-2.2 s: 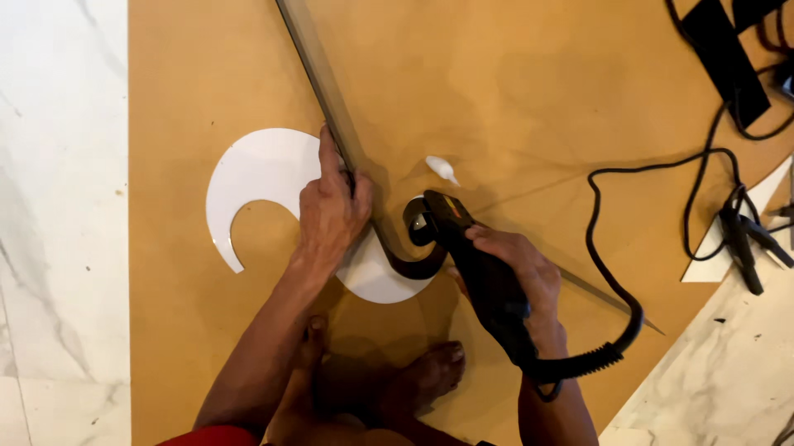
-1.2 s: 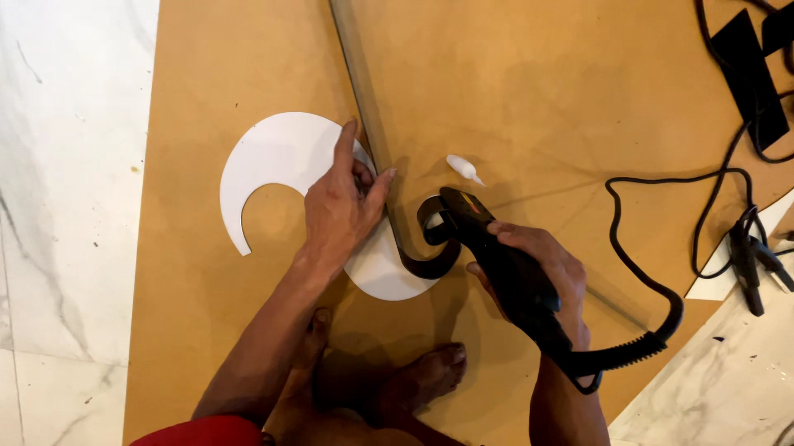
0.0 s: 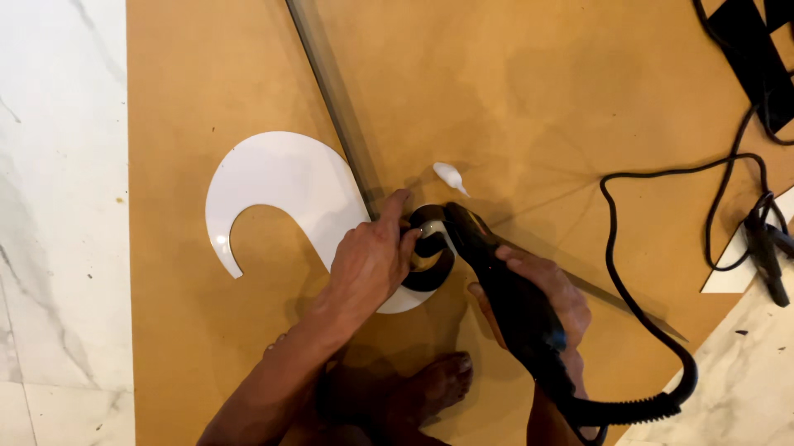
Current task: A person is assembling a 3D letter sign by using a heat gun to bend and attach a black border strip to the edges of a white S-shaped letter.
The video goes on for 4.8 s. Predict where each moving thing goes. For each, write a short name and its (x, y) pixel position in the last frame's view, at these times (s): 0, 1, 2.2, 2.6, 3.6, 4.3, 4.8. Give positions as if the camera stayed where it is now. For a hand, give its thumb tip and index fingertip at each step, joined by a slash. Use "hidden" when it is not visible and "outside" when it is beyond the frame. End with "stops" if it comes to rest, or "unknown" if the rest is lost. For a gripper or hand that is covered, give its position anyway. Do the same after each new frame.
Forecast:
left hand: (414, 233)/(408, 196) (413, 232)/(405, 196) (429, 221)/(429, 171) (430, 214)/(429, 172) (429, 215)/(432, 175) (431, 219)/(422, 209) (429, 218)/(423, 209)

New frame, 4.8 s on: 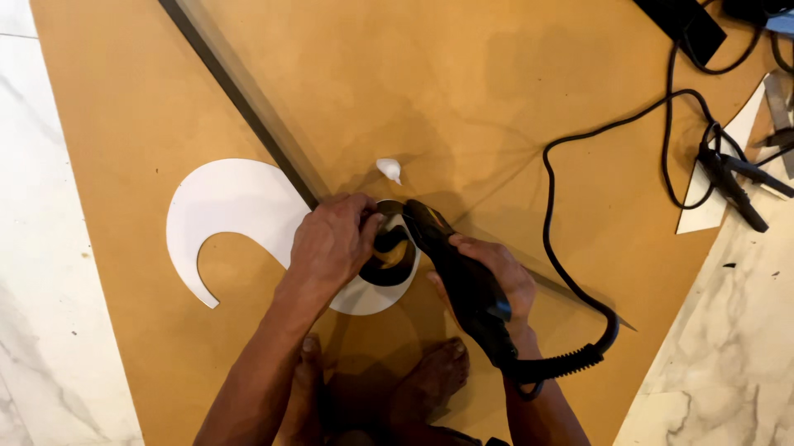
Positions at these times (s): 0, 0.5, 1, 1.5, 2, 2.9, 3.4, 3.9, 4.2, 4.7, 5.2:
black corded heating tool: (466, 282) (468, 284) (468, 288) (470, 289) (470, 290) (476, 299) (475, 295) (471, 296) (467, 293) (469, 291) (468, 287)
left hand: (378, 216)/(373, 208) (374, 219)/(371, 214) (367, 236)/(362, 229) (364, 247)/(370, 224) (391, 304)/(378, 225) (390, 296)/(376, 227) (390, 296)/(376, 225) (391, 292)/(374, 221) (370, 233)/(361, 184) (378, 228)/(367, 170) (379, 218)/(367, 172)
right hand: (429, 274)/(453, 248) (430, 274)/(459, 248) (426, 278)/(456, 251) (426, 277)/(459, 253) (426, 281)/(461, 255) (437, 279)/(470, 258) (433, 281)/(472, 255) (428, 281)/(466, 252) (424, 283)/(464, 253) (425, 280)/(464, 253) (423, 277)/(463, 247)

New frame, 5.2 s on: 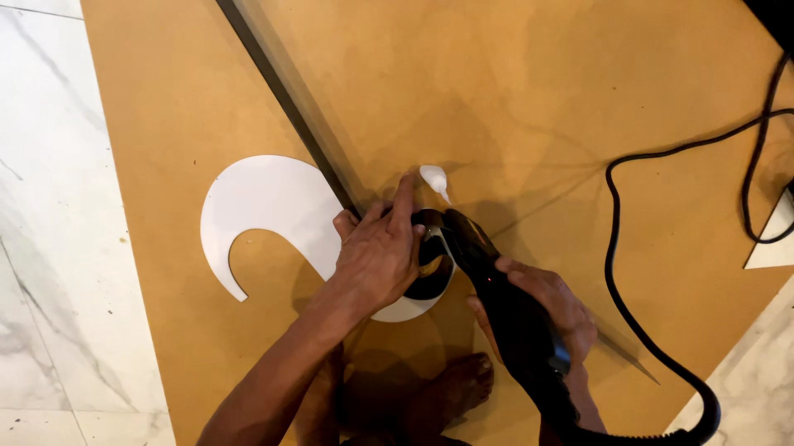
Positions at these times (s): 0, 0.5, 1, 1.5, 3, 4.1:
left hand: (418, 229)/(409, 178) (417, 228)/(409, 178) (412, 240)/(417, 179) (427, 256)/(420, 162) (386, 223)/(392, 207) (407, 275)/(434, 217)
right hand: (463, 302)/(513, 277) (466, 300)/(507, 272) (471, 303)/(508, 275) (468, 293)/(502, 265) (469, 304)/(503, 278) (465, 306)/(503, 280)

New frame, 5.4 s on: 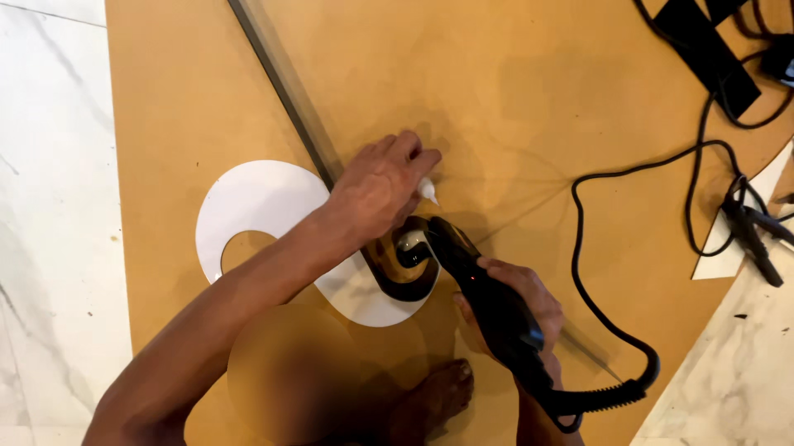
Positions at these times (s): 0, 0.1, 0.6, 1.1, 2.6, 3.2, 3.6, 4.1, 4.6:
small white glue bottle: (427, 190) (428, 191) (400, 256) (416, 308) (422, 289) (429, 185) (424, 180) stops
left hand: (413, 188)/(423, 165) (417, 203)/(434, 173) (401, 273)/(404, 250) (426, 312)/(423, 315) (428, 281)/(424, 293) (429, 192)/(440, 171) (415, 188)/(428, 170) (399, 197)/(403, 176) (417, 227)/(402, 206)

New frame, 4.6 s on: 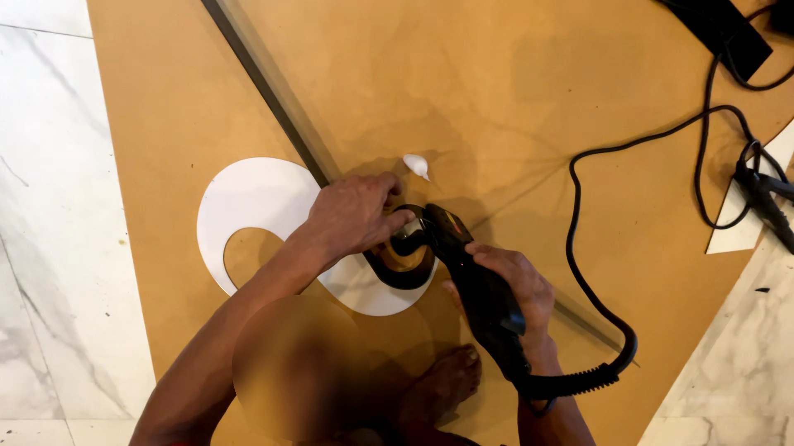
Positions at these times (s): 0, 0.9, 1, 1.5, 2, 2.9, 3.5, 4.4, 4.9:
left hand: (409, 215)/(394, 195) (408, 215)/(396, 195) (408, 214)/(396, 194) (405, 216)/(396, 195) (405, 215)/(397, 193) (399, 215)/(397, 193) (391, 231)/(392, 206) (394, 239)/(395, 206) (384, 234)/(387, 217)

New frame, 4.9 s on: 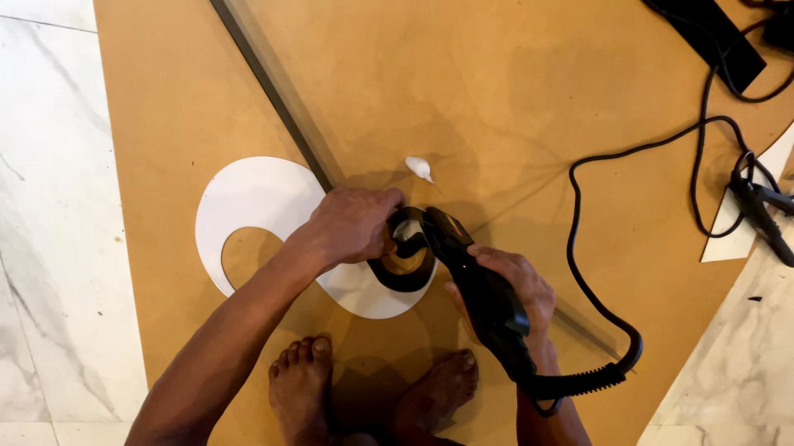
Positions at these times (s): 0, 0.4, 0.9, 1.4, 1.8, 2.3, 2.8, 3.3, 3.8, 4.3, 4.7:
black corded heating tool: (485, 295) (486, 295) (486, 296) (488, 295) (490, 305) (489, 307) (489, 300) (487, 298) (488, 292) (496, 272) (503, 257)
white S-shaped letter: (293, 212) (293, 212) (293, 212) (293, 212) (293, 212) (293, 191) (285, 216) (281, 247) (276, 245) (276, 233) (286, 227)
long black border strip: (319, 173) (320, 175) (319, 174) (318, 172) (315, 171) (313, 178) (295, 187) (278, 211) (278, 207) (281, 198) (289, 194)
left hand: (384, 236)/(387, 220) (411, 267)/(400, 212) (400, 226)/(399, 193) (404, 218)/(398, 192) (405, 221)/(394, 198) (354, 277)/(378, 231) (339, 247)/(347, 260) (352, 265)/(370, 260) (353, 259)/(370, 255) (371, 243)/(366, 255) (381, 235)/(376, 249)
right hand: (451, 282)/(479, 260) (450, 283)/(478, 260) (450, 283)/(480, 262) (452, 284)/(483, 262) (448, 292)/(493, 267) (449, 284)/(491, 268) (448, 281)/(490, 261) (439, 282)/(485, 258) (440, 279)/(483, 253) (455, 256)/(491, 232) (465, 242)/(500, 217)

